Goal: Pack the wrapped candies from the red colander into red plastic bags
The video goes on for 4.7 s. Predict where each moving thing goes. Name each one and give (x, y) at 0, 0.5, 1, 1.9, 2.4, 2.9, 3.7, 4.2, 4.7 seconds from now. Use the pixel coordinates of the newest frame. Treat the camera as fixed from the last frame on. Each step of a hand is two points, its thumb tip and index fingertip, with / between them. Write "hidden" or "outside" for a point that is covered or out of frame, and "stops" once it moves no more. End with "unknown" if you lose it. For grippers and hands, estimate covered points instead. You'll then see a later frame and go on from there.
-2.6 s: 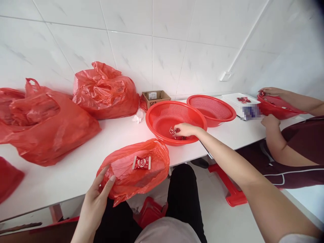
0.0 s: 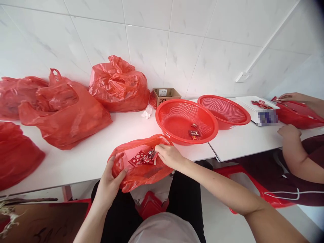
red candy with round white emblem: (194, 134) (194, 134) (187, 126) (140, 160) stops
red candy with yellow print: (194, 138) hidden hidden hidden hidden hidden (149, 158) stops
small red and white candy: (194, 126) (194, 126) (194, 126) (194, 126) (194, 126) (194, 126) (194, 126) (186, 126) (179, 126)
left hand: (127, 165)/(119, 151) (127, 166)/(126, 155) (128, 166)/(122, 152) (129, 163)/(117, 148) stops
right hand: (161, 153)/(155, 155) (187, 126)/(184, 122) (185, 123)/(181, 124) (182, 130)/(179, 123) (186, 141)/(182, 138) (185, 142)/(185, 141) (154, 153)/(153, 151) (194, 135)/(190, 128) (180, 129)/(176, 122)

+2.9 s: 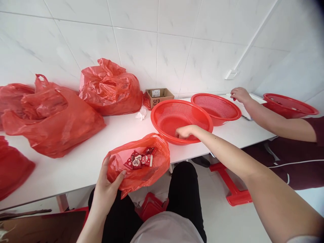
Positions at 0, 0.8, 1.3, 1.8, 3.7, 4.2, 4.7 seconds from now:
red plastic bag: (139, 164) (138, 165) (139, 164) (140, 163) (126, 154) (138, 181) (189, 173)
small red and white candy: (187, 126) (187, 126) (179, 126) (171, 126) hidden hidden hidden
right hand: (180, 140)/(180, 139) (149, 153)/(148, 152) (188, 133)/(184, 126) (173, 128)/(169, 121) (162, 93)/(168, 102) (191, 109)/(194, 116) (214, 129)/(216, 134)

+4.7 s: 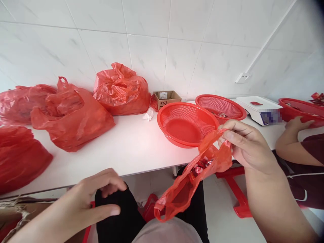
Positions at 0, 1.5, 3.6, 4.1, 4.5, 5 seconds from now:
red plastic bag: (195, 174) (166, 188) (176, 192) (173, 212) (160, 196) (161, 203)
left hand: (119, 206)/(120, 187) (171, 205)/(168, 174) (152, 192)/(162, 194) (167, 200)/(169, 213) (163, 194)/(166, 192) (162, 198)/(161, 195)
right hand: (222, 132)/(224, 137) (175, 204)/(177, 201) (187, 167)/(190, 178) (162, 187)/(157, 177) (169, 187)/(165, 179) (168, 195)/(159, 189)

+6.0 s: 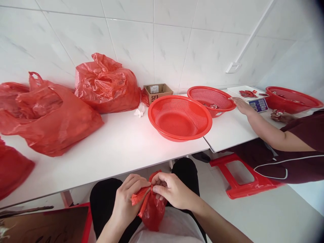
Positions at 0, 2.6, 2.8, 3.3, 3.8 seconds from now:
right hand: (152, 188)/(151, 189) (150, 196)/(148, 199) (146, 200)/(144, 203) (141, 200)/(140, 204) (152, 174)/(149, 177)

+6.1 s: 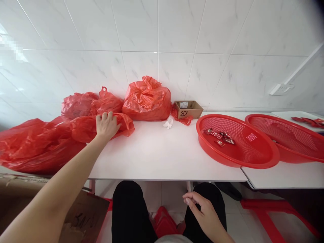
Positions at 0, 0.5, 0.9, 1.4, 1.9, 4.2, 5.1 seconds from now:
red plastic bag: hidden hidden hidden hidden hidden (166, 147) (165, 159)
large red bag of spare bags: (104, 127) (112, 117) (112, 128) (122, 140) (124, 136) (119, 126) (119, 126)
left hand: (121, 124)/(117, 120) (103, 101)/(103, 105) (103, 99)/(100, 108) (123, 104)/(122, 111) (80, 100)/(81, 104) (143, 141)/(141, 133) (153, 159)/(153, 163)
right hand: (187, 198)/(183, 201) (187, 196)/(183, 199) (182, 195)/(178, 198) (126, 168)/(142, 139) unknown

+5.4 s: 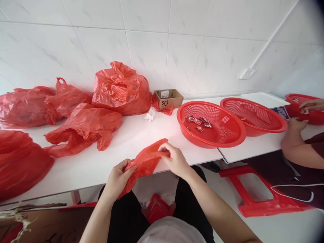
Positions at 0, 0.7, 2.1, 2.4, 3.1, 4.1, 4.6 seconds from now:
red plastic bag: (144, 163) (153, 159) (159, 161) (160, 162) (163, 161) (159, 160) (163, 157)
dark red square candy: hidden hidden (188, 128) (182, 135) (161, 161) stops
red candy with white lettering: hidden hidden hidden hidden (193, 119) (168, 152) (170, 156)
left hand: (138, 164)/(135, 172) (147, 158)/(148, 156) (137, 168)/(138, 154) (139, 165)/(136, 152) (144, 161)/(139, 145) stops
right hand: (161, 154)/(160, 153) (171, 146)/(171, 142) (189, 128)/(185, 121) unknown

